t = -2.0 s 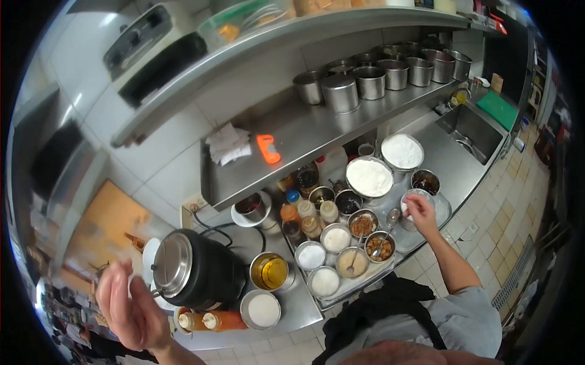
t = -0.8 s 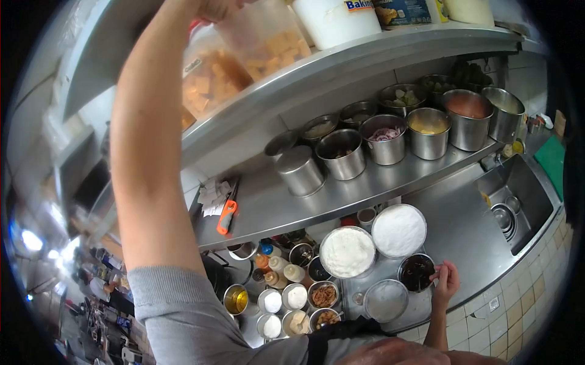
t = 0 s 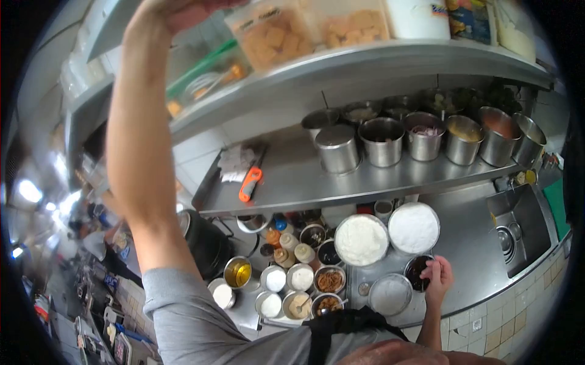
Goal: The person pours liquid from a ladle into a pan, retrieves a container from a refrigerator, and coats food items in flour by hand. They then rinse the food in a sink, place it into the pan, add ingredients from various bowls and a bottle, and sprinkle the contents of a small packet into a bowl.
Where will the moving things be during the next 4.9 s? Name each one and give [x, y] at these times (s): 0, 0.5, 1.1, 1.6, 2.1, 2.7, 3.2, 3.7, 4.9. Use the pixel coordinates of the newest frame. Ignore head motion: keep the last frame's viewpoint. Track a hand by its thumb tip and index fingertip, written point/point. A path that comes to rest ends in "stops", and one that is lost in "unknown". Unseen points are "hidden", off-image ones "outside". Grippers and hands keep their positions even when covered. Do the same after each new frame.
opened gold and silver foil stock cube wrapper: hidden [324, 259] [332, 274] [333, 270] [334, 272] [330, 278] [327, 279] [321, 283] [391, 281]
left hand: outside [317, 255]/[325, 253] [329, 278]/[331, 272] [327, 276]/[329, 272] [325, 273]/[324, 268] [326, 274]/[327, 267] [322, 273]/[325, 276] [315, 281]/[314, 278] outside
right hand: [437, 263]/[436, 257] [351, 271]/[350, 255] [339, 272]/[336, 265] [333, 277]/[333, 263] [338, 276]/[337, 265] [335, 278]/[334, 267] [333, 281]/[330, 273] [326, 279]/[322, 277] [390, 269]/[387, 270]

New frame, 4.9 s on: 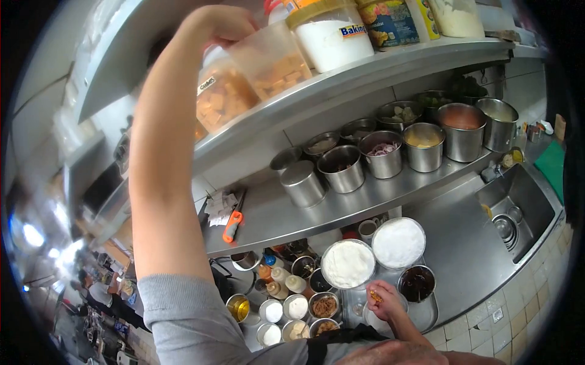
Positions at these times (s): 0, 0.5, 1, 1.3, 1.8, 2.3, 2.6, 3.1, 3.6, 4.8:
opened gold and silver foil stock cube wrapper: [376, 297] [366, 295] [362, 293] [347, 301] [333, 317] [332, 318] [330, 317] [329, 318] [326, 319] hidden
stock cube in yellow-orange foil: hidden hidden [285, 227] [314, 297] [314, 305] [318, 308] [315, 311] [317, 311] [311, 313] [284, 274]
left hand: [256, 45]/[253, 45] [263, 40]/[260, 35] [262, 232]/[267, 220] [300, 306]/[308, 300] [307, 314]/[303, 302] [308, 306]/[311, 306] [308, 306]/[307, 305] [312, 316]/[310, 307] [304, 310]/[300, 306] [269, 291]/[274, 290]
right hand: [372, 287]/[369, 288] [361, 285]/[357, 286] [357, 283]/[353, 281] [340, 290]/[331, 289] [322, 307]/[319, 302] [322, 307]/[320, 304] [322, 309]/[319, 308] [320, 310]/[319, 309] [317, 310]/[316, 311] [289, 279]/[287, 271]

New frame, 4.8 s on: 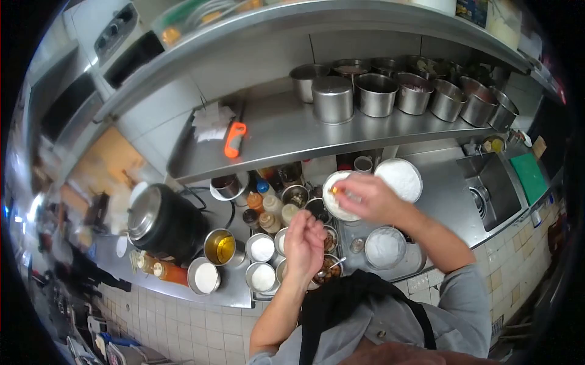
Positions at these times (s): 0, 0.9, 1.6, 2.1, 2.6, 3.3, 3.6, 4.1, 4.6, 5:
opened gold and silver foil stock cube wrapper: hidden hidden hidden hidden hidden [470, 337] [507, 311] [523, 289] [535, 269] [548, 264]
left hand: [302, 217]/[307, 215] [232, 290]/[239, 291] outside unknown

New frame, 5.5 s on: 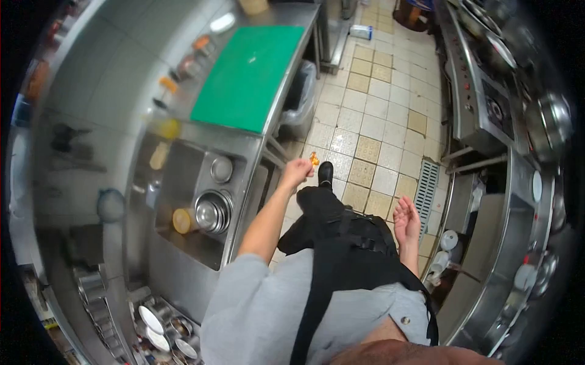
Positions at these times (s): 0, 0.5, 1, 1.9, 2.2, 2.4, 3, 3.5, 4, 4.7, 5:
opened gold and silver foil stock cube wrapper: [314, 160] [297, 103] hidden hidden hidden hidden hidden hidden hidden hidden hidden
left hand: [312, 164]/[311, 168] [301, 117]/[299, 115] [281, 173]/[281, 174] [347, 319]/[341, 325] [309, 349]/[305, 348] outside outside outside outside [105, 345]/[104, 341] [110, 341]/[107, 334]
right hand: [411, 204]/[404, 197] [404, 126]/[402, 128] [381, 113]/[380, 117] [354, 186]/[354, 189] [299, 223]/[296, 222] [257, 285]/[255, 283] [215, 306]/[216, 306] [172, 305]/[176, 305] [170, 313]/[173, 313] [166, 308]/[169, 307] [166, 308]/[170, 307]

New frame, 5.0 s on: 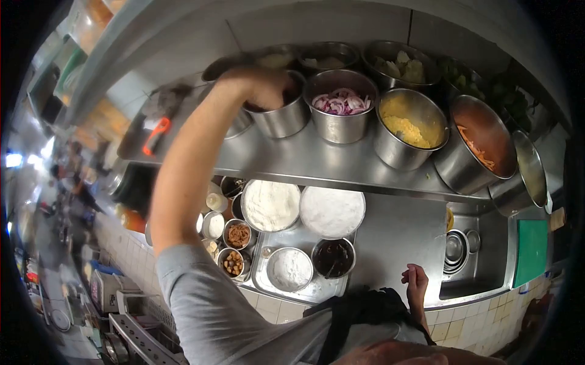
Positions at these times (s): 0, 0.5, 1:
left hand: [284, 114]/[293, 98] [276, 82]/[286, 75] [278, 73]/[286, 65]

